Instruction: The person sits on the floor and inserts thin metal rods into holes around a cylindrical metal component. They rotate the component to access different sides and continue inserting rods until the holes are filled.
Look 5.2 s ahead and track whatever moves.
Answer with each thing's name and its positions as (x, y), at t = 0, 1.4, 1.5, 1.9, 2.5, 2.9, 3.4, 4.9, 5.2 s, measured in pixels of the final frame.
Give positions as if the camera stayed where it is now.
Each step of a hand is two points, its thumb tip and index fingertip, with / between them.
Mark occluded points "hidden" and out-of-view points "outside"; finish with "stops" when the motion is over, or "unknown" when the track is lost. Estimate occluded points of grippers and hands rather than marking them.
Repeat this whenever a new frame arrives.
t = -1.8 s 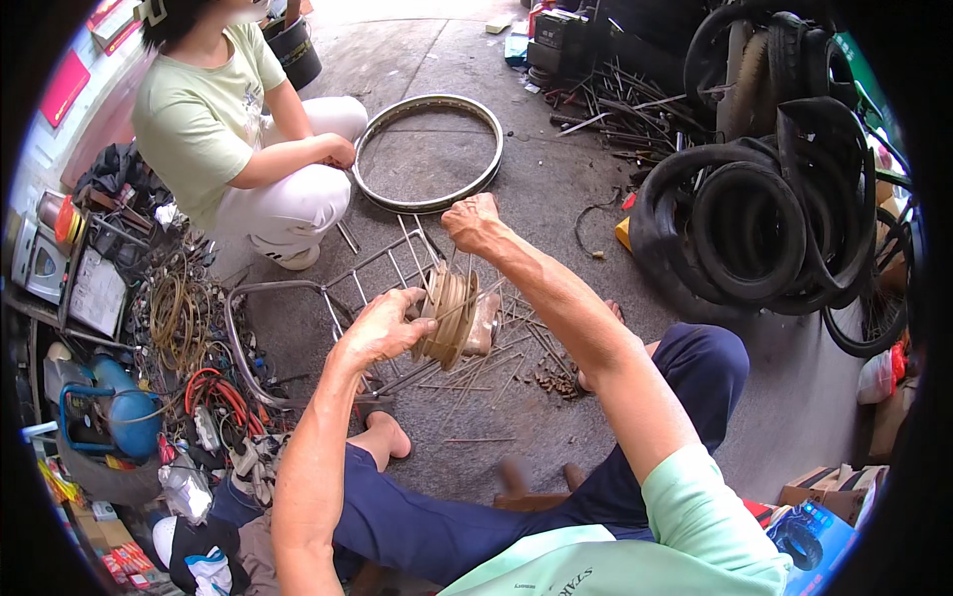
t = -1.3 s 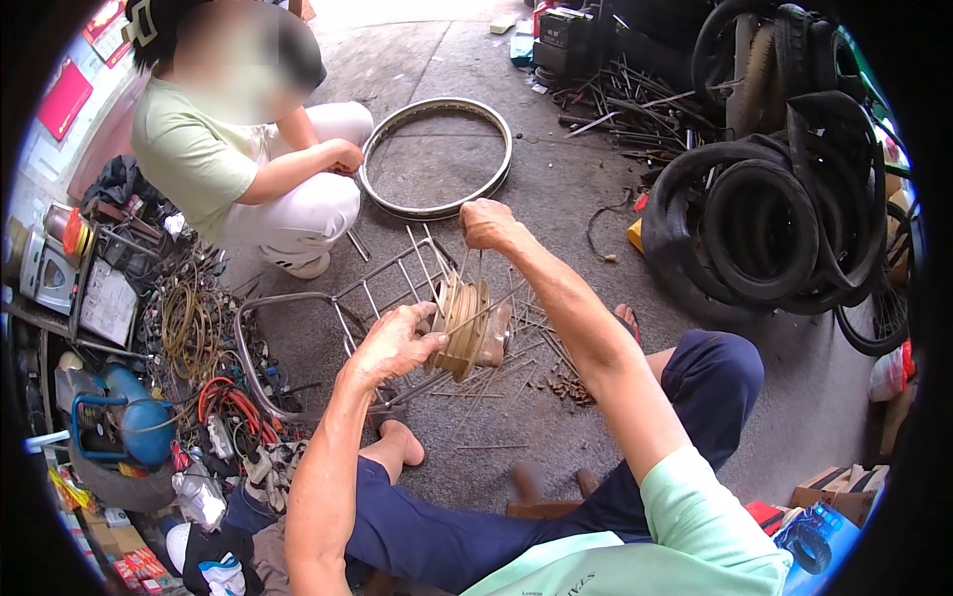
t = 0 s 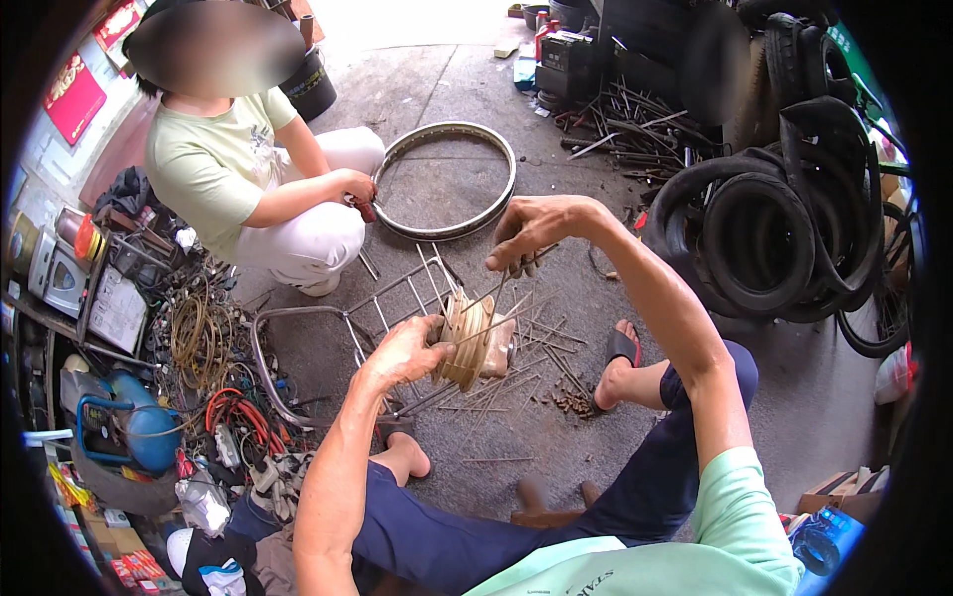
thin metal spoke rod: (499, 289) (484, 280) (482, 274) (470, 298) (498, 306) (484, 289) (486, 276) hidden hidden
left hand: (450, 351)/(443, 327) (453, 352)/(441, 323) (449, 351)/(438, 326) (451, 349)/(441, 331) (452, 348)/(441, 326) (457, 365)/(451, 339) (453, 366)/(449, 336) (436, 332)/(425, 316) (443, 352)/(429, 312)
right hand: (491, 275)/(507, 268) (480, 290)/(488, 280) (478, 284)/(481, 281) (460, 294)/(457, 285) (503, 294)/(498, 296) (483, 302)/(493, 299) (483, 280)/(488, 287) (527, 404)/(530, 401) (512, 435)/(509, 410)

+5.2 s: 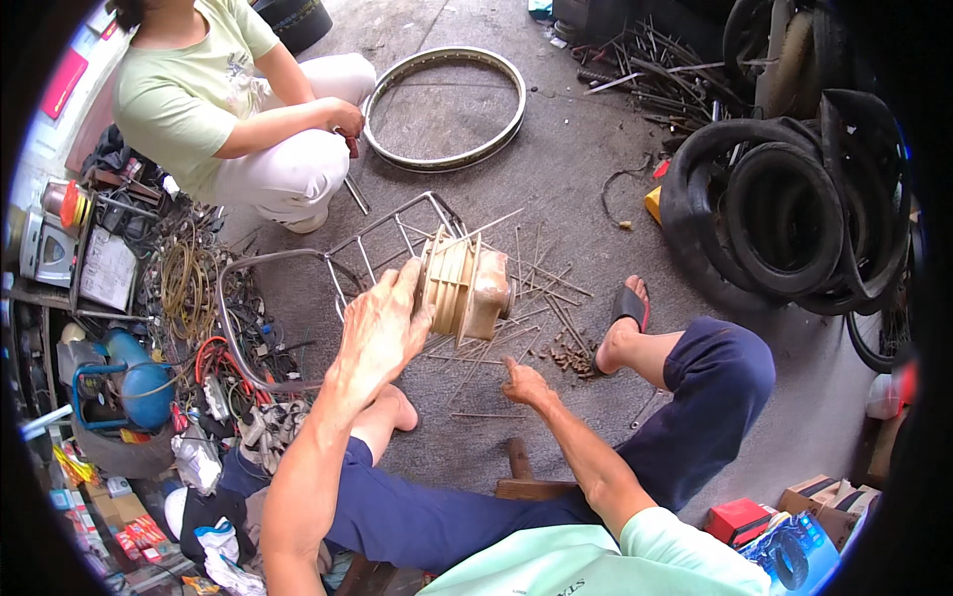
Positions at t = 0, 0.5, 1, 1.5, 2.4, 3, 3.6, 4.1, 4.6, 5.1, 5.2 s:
thin metal spoke rod: (474, 359) (500, 357) (526, 355) (525, 352) (516, 273) (483, 300) (482, 300) (503, 278) (492, 246) (545, 224) (544, 227)
left hand: (429, 308)/(414, 260) (420, 322)/(410, 265) (432, 322)/(412, 270) (431, 271)/(391, 183) (433, 289)/(417, 271) (432, 279)/(419, 280) (432, 278)/(422, 271) (434, 276)/(421, 270) (432, 279)/(421, 270) stops
right hand: (506, 388)/(505, 360) (506, 380)/(512, 376) (506, 371)/(512, 379) (512, 381)/(530, 374) (548, 297)/(548, 287) (543, 341)/(541, 330) (539, 330)/(538, 328) (560, 293)/(556, 292) (554, 254)/(547, 247) (598, 247)/(593, 242) (608, 220)/(606, 217)

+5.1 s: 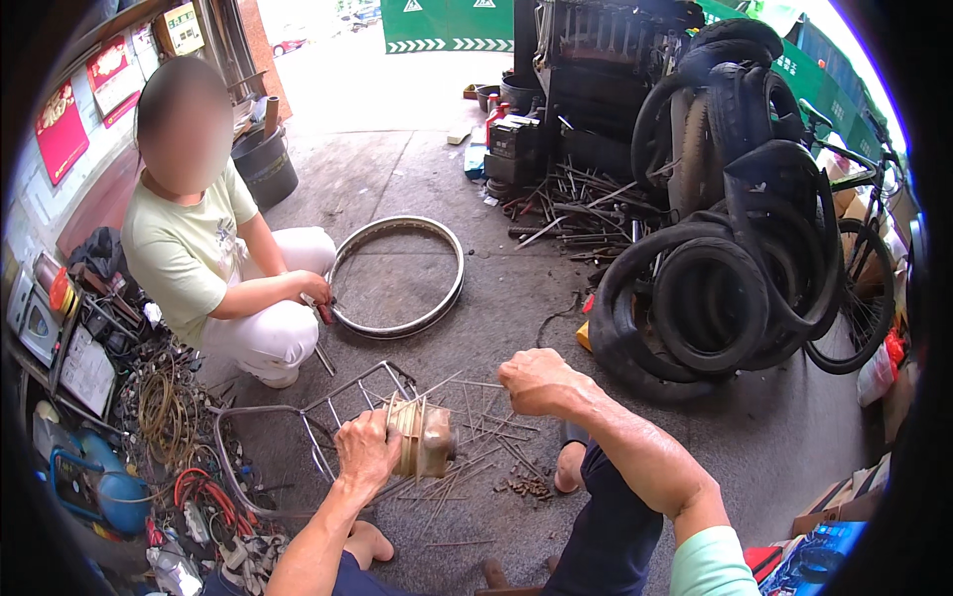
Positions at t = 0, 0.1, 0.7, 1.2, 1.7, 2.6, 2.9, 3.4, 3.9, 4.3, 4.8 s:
thin metal spoke rod: (476, 383) (477, 385) (477, 396) (477, 405) (492, 410) (491, 429) (489, 428) (467, 394) (426, 452) stops
left hand: (391, 429)/(384, 425) (390, 428)/(383, 424) (392, 426)/(385, 422) (400, 426)/(390, 420) (399, 426)/(389, 420) (397, 425)/(389, 422) (399, 426)/(388, 423) (391, 443)/(385, 430) (392, 451)/(386, 431) stops
right hand: (521, 393)/(517, 390) (526, 372)/(526, 368) (529, 362)/(530, 361) (521, 407)/(520, 405) (533, 402)/(531, 402) (528, 413)/(526, 411) (527, 415)/(524, 413) (508, 410)/(515, 410) (460, 473)/(469, 470) (454, 484)/(460, 476) (451, 490)/(458, 474)

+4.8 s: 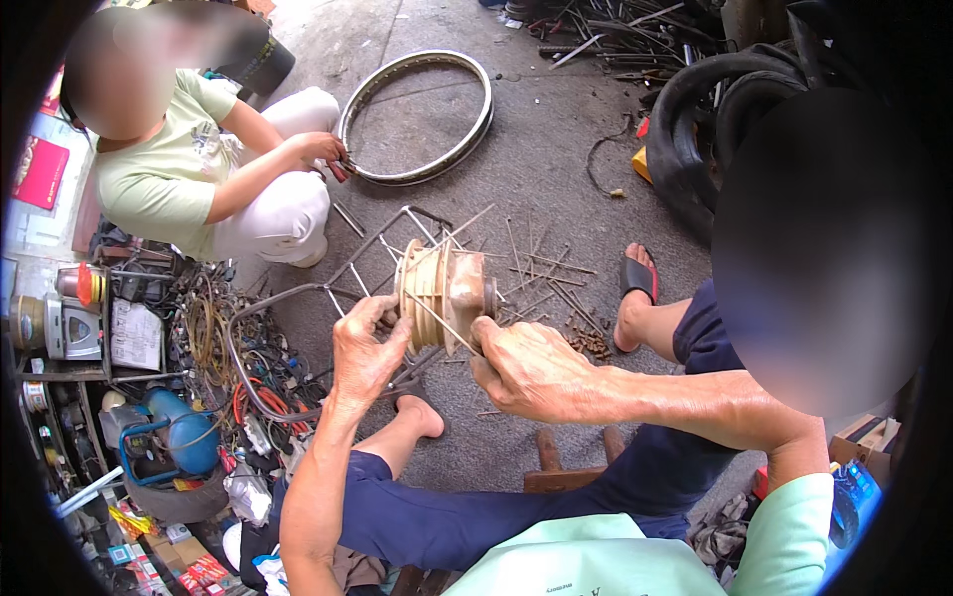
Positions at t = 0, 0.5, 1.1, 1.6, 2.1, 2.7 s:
thin metal spoke rod: (447, 326) (449, 334) (448, 324) (452, 318) (489, 294) (561, 310)
left hand: (406, 320)/(398, 298) (412, 306)/(406, 293) (414, 306)/(408, 290) (414, 309)/(405, 295) (406, 302)/(397, 291) (420, 240)/(404, 244)
right hand: (483, 366)/(491, 344) (486, 378)/(499, 365) (497, 367)/(508, 364) (497, 355)/(509, 351) (553, 357)/(554, 343) (622, 373)/(624, 357)

